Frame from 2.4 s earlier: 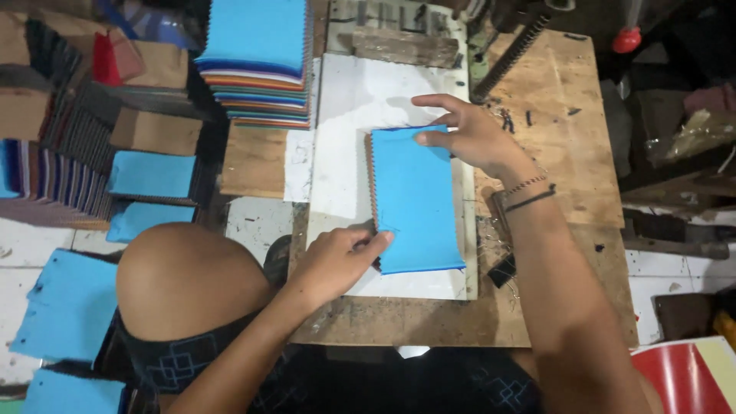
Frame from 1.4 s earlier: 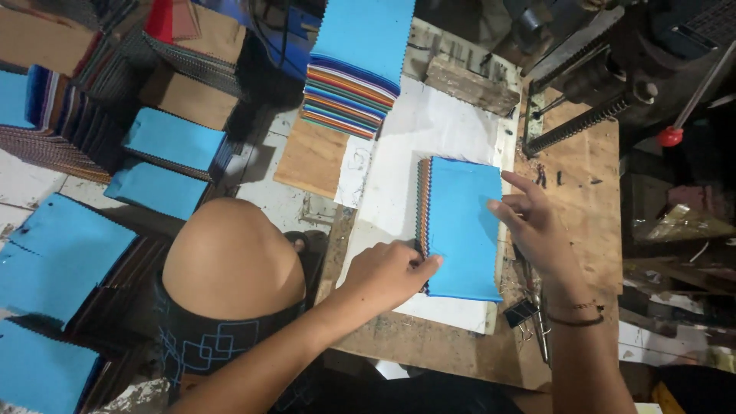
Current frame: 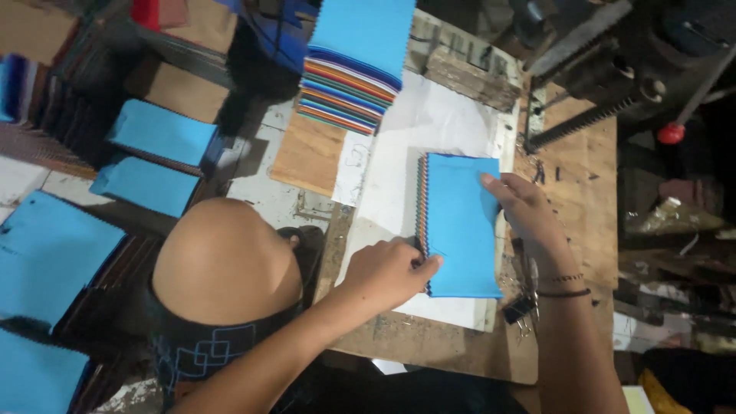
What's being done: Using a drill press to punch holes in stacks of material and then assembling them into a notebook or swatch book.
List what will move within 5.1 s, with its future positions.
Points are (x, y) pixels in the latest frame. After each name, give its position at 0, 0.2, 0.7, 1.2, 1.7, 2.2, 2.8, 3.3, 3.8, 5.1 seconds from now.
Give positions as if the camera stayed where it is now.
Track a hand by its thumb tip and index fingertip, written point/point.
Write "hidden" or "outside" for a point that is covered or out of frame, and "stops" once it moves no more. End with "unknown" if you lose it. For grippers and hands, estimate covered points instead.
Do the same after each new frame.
blue-topped fabric swatch stack: (461, 225) (463, 227) (472, 225) (478, 226) (479, 224) (478, 223) (478, 221) (474, 223) (481, 226) (490, 221)
left hand: (437, 261)/(416, 276) (442, 259)/(416, 269) (461, 264)/(422, 274) (449, 269)/(425, 283) (441, 268)/(426, 293) (448, 264)/(425, 297) (457, 258)/(432, 292) (452, 264)/(427, 295) (450, 303)/(452, 279) (464, 281)/(460, 274)
right hand: (485, 180)/(487, 189) (481, 221)/(489, 250) (493, 271)/(492, 279) (512, 268)/(502, 272) (515, 270)/(506, 267) (512, 267)/(509, 274) (485, 316)/(479, 292) (506, 282)/(497, 296) (499, 308)/(508, 284) (514, 304)/(524, 290)

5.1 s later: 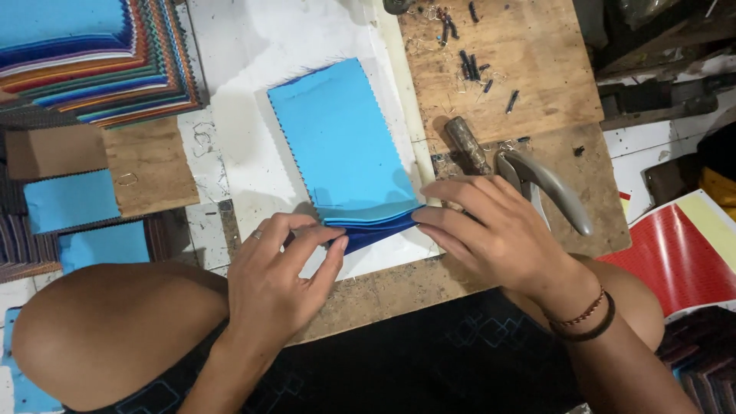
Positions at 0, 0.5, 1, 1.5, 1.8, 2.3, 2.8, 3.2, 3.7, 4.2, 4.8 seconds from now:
blue-topped fabric swatch stack: (343, 152) (340, 152) (338, 155) (343, 159) (342, 161) (341, 165) (336, 167) (327, 165) (330, 166) (330, 168) (311, 178)
left hand: (340, 239)/(335, 233) (340, 239)/(332, 232) (339, 250)/(329, 257) (351, 267)/(326, 248) (346, 263)/(342, 248) (345, 267)/(336, 222) (338, 266)/(327, 225) (329, 263)/(332, 239) (337, 269)/(334, 238) (332, 268)/(324, 240) (308, 252)/(278, 194)
right hand: (421, 231)/(418, 213) (419, 224)/(416, 214) (417, 216)/(425, 213) (423, 231)/(423, 223) (426, 230)/(425, 222) (409, 246)/(407, 218) (401, 244)/(404, 216) (392, 242)/(385, 223) (397, 243)/(386, 221) (398, 240)/(393, 217) (397, 229)/(401, 179)

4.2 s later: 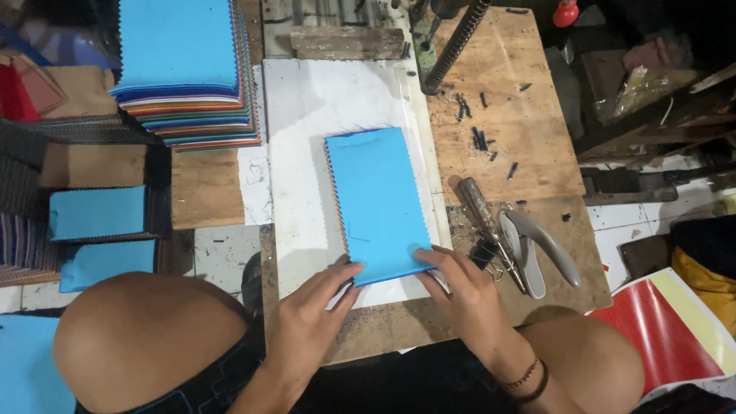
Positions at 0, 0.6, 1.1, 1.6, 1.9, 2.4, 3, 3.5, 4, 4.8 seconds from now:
left hand: (361, 294)/(360, 266) (356, 272)/(329, 223) (367, 177)/(311, 139) (346, 289)/(337, 285) (368, 310)/(366, 298) (367, 297)/(372, 282) (366, 295)/(372, 284) (368, 293)/(372, 275) (366, 290)/(358, 277) (352, 275)/(368, 282)
right hand: (419, 275)/(419, 254) (422, 265)/(426, 224) (414, 134)/(404, 129) (430, 267)/(422, 243) (405, 280)/(403, 261) (405, 264)/(402, 253) (404, 269)/(398, 254) (395, 200)/(386, 182) (383, 292)/(384, 262) (396, 264)/(397, 240)

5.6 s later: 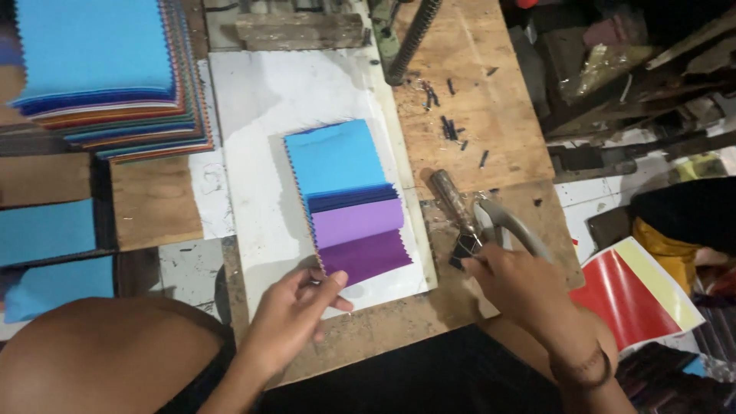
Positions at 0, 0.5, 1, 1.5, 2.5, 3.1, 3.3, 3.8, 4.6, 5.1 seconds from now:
blue-topped fabric swatch stack: (347, 202) (344, 203) (343, 202) (346, 201) (345, 203) (345, 203) (345, 209) (353, 212) (349, 213) (356, 242)
black binder clip: (465, 251) (364, 316) (356, 315) (343, 314) (374, 276) (363, 273) (374, 292) (374, 292) (374, 292) (413, 307)
grey plier-style staple remover: (509, 230) (509, 230) (509, 230) (509, 230) (509, 230) (509, 230) (509, 230) (509, 230) (509, 230) (507, 214)
left hand: (341, 279)/(345, 284) (358, 319)/(328, 277) (341, 298)/(328, 282) (340, 276)/(323, 312) (342, 280)/(346, 282) (345, 276)/(327, 299) (343, 263)/(302, 221) (368, 302)/(353, 263) (310, 254)/(307, 222) (277, 196)/(277, 203)
right hand: (471, 261)/(486, 276) (387, 326)/(368, 340) (372, 324)/(361, 353) (351, 337)/(352, 354) (379, 299)/(372, 323) (377, 290)/(360, 318) (412, 265)/(414, 278) (443, 241)/(425, 212) (454, 243)/(449, 226) (501, 217)/(509, 191)

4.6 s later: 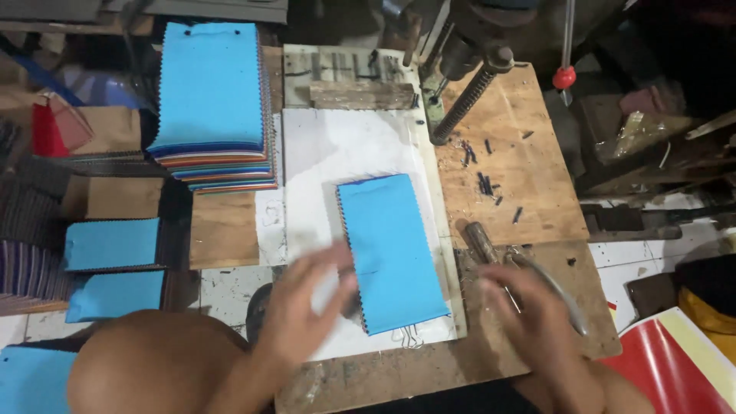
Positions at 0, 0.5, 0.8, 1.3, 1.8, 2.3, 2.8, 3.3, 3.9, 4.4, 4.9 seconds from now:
blue-topped fabric swatch stack: (392, 253) (393, 280) (384, 288) (378, 283) (372, 279) (380, 282) (376, 280) (378, 276) (378, 278) (386, 280) (385, 280)
black binder clip: (407, 336) (445, 346) hidden hidden hidden hidden hidden hidden hidden hidden hidden
grey plier-style staple remover: (550, 287) (537, 268) (398, 271) (352, 266) (334, 261) (341, 267) (355, 269) (346, 264) (341, 270) (341, 266) (346, 266)
left hand: (355, 286)/(355, 258) (329, 232)/(326, 238) (321, 264)/(317, 251) (321, 263)/(320, 256) (319, 262)/(315, 260) (323, 258)/(322, 261) (321, 254)/(320, 254) (326, 257)/(322, 256) (323, 255)/(325, 261) stops
right hand: (484, 291)/(481, 274) (531, 270)/(539, 246) (405, 285)/(391, 250) (356, 284)/(353, 251) (346, 274)/(351, 251) (351, 286)/(347, 250) (366, 288)/(356, 252) (359, 283)/(357, 249) (358, 294)/(346, 255) (352, 287)/(336, 254) (353, 287)/(334, 257)

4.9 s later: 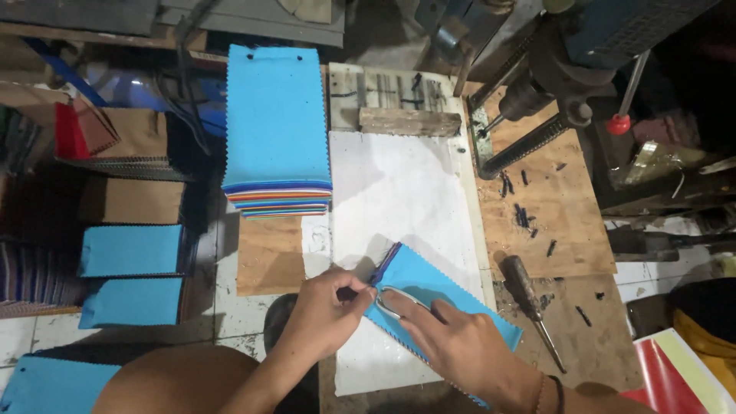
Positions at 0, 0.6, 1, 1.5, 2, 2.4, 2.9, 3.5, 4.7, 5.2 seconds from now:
blue-topped fabric swatch stack: (437, 320) (442, 324) (443, 332) (446, 337) (443, 331) (438, 336) (441, 335) (438, 344) (444, 280) (450, 282)
grey plier-style staple remover: (403, 306) (407, 316) (415, 337) (420, 345) (514, 361) (452, 356) (501, 349) (463, 351) (590, 336) (611, 351)
left hand: (371, 289)/(371, 299) (370, 292)/(370, 281) (373, 305)/(377, 294) (374, 309)/(376, 294) (372, 304)/(363, 292) (373, 305)/(364, 297) (371, 307)/(372, 296) (374, 306)/(372, 294) (392, 247)/(420, 225) (453, 348)/(405, 287)
right hand: (406, 325)/(389, 296) (414, 324)/(399, 295) (419, 334)/(405, 303) (416, 337)/(406, 312) (392, 298)/(393, 288) (392, 293)/(390, 288) (388, 282)/(384, 284) (390, 272)/(384, 278) (595, 329)/(583, 327) (491, 330)/(488, 291)

